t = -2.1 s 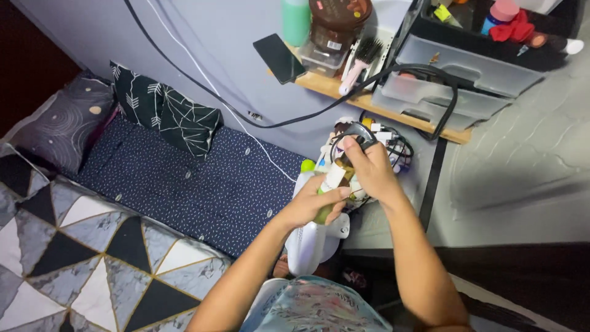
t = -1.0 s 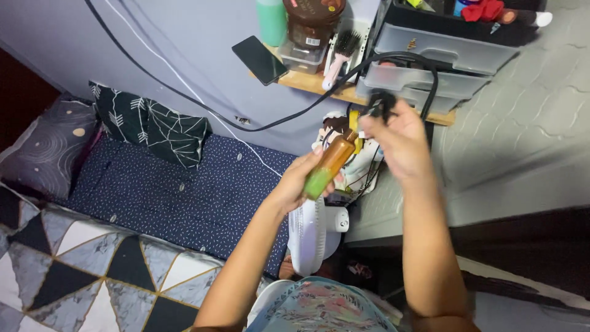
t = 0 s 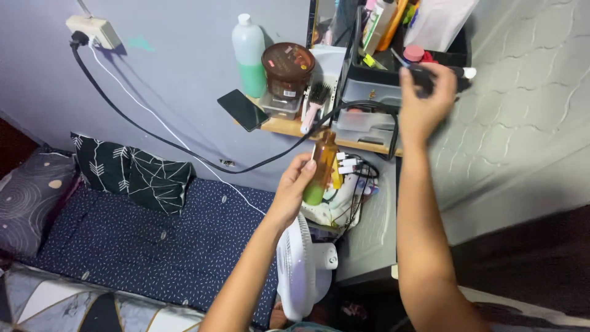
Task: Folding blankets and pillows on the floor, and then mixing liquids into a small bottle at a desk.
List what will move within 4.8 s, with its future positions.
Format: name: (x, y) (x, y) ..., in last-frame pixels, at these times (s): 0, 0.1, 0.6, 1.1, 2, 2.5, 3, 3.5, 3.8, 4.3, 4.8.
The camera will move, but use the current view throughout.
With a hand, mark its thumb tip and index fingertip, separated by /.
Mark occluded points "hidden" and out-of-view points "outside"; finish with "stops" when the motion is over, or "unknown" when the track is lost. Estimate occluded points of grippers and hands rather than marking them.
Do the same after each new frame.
small amber bottle: (320, 169) (315, 166) (291, 165) (268, 161) (216, 168) (217, 163) (220, 185) (213, 252) (218, 276) (225, 316) outside
black spray pump top with tube: (420, 77) (406, 64) (401, 61) (395, 57) (395, 57) hidden hidden hidden hidden hidden hidden
large plastic bottle of green liquid: (250, 57) (250, 57) (250, 57) (250, 57) (265, 65) (261, 59) (263, 108) (285, 277) (281, 298) (286, 331) outside
white bottle cap: (244, 18) (244, 18) (244, 18) (244, 18) (251, 24) (248, 15) (246, 57) (216, 260) (183, 323) outside outside
left hand: (312, 163)/(321, 159) (307, 161)/(315, 158) (283, 160)/(292, 159) (259, 155)/(269, 153) (221, 165)/(221, 158) (216, 157)/(217, 148) (226, 183)/(219, 168) (235, 264)/(228, 239) (247, 291)/(233, 270) outside/(231, 313) outside/(250, 328)
right hand: (407, 71)/(426, 68) (395, 62)/(412, 57) (383, 69)/(416, 43) (294, 114)/(303, 99) (250, 60)/(273, 49) (248, 53)/(271, 34) (254, 114)/(272, 76) (288, 271)/(275, 235) (274, 314)/(256, 267) outside/(260, 303) outside/(274, 327)

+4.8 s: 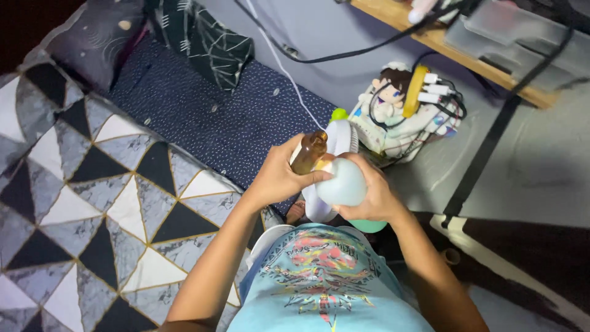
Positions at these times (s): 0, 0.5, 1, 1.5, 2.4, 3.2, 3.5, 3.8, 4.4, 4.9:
small amber bottle: (309, 153) (321, 161) (333, 150) (319, 165) (335, 178) (341, 186) (341, 187) (340, 187) (330, 181) (327, 182)
large plastic bottle of green liquid: (348, 188) (364, 188) (357, 182) (376, 181) (402, 205) (420, 210) (423, 215) (419, 218) (413, 217) (411, 223)
left hand: (331, 177)/(324, 148) (342, 186)/(345, 145) (348, 162)/(326, 147) (329, 177)/(311, 160) (340, 189)/(337, 167) (338, 193)/(343, 169) (338, 193)/(342, 171) (337, 191)/(340, 171) (331, 182)/(330, 168) (330, 185)/(330, 169)
right hand: (337, 205)/(338, 160) (346, 200)/(365, 152) (340, 195)/(367, 153) (363, 197)/(393, 145) (418, 226)/(378, 174) (431, 226)/(378, 189) (435, 222)/(379, 195) (433, 217)/(377, 202) (417, 199)/(369, 200) (409, 197)/(365, 202)

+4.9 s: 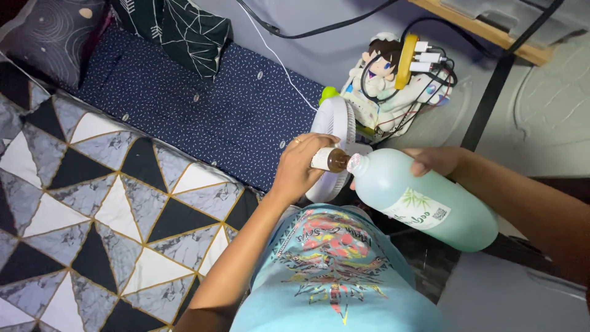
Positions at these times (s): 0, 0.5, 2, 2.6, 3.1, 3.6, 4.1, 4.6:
small amber bottle: (329, 160) (336, 164) stops
large plastic bottle of green liquid: (422, 199) (432, 210) stops
left hand: (332, 163)/(332, 147) (334, 164)/(336, 149) stops
right hand: (416, 172)/(367, 178) (419, 179)/(378, 185) (410, 176)/(395, 194) (414, 176)/(395, 195) (414, 176)/(391, 196) (413, 177)/(390, 198) (412, 176)/(389, 195) (411, 175)/(386, 190)

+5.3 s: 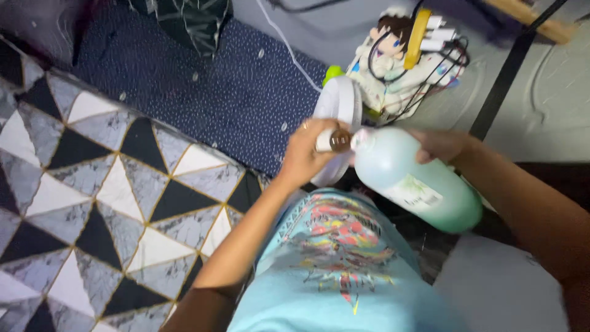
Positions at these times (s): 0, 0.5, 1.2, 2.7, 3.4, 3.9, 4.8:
small amber bottle: (334, 141) (293, 119) (304, 127) (300, 121) (301, 118) (296, 122) (290, 127)
large plastic bottle of green liquid: (414, 179) (367, 137) (382, 176) (348, 155) (344, 151) (342, 164) (337, 168)
white bottle cap: hidden (312, 118) hidden (318, 136) (317, 135) (318, 135) (313, 137)
left hand: (346, 150)/(342, 129) (323, 127)/(307, 108) (325, 137)/(310, 115) (329, 147)/(310, 120) (337, 148)/(304, 120) (334, 153)/(320, 120) (324, 154)/(314, 122)
right hand: (420, 156)/(373, 150) (377, 160)/(359, 99) (400, 171)/(362, 133) (335, 175)/(347, 123) (335, 175)/(347, 120) (328, 180)/(338, 123) (329, 185)/(329, 128)

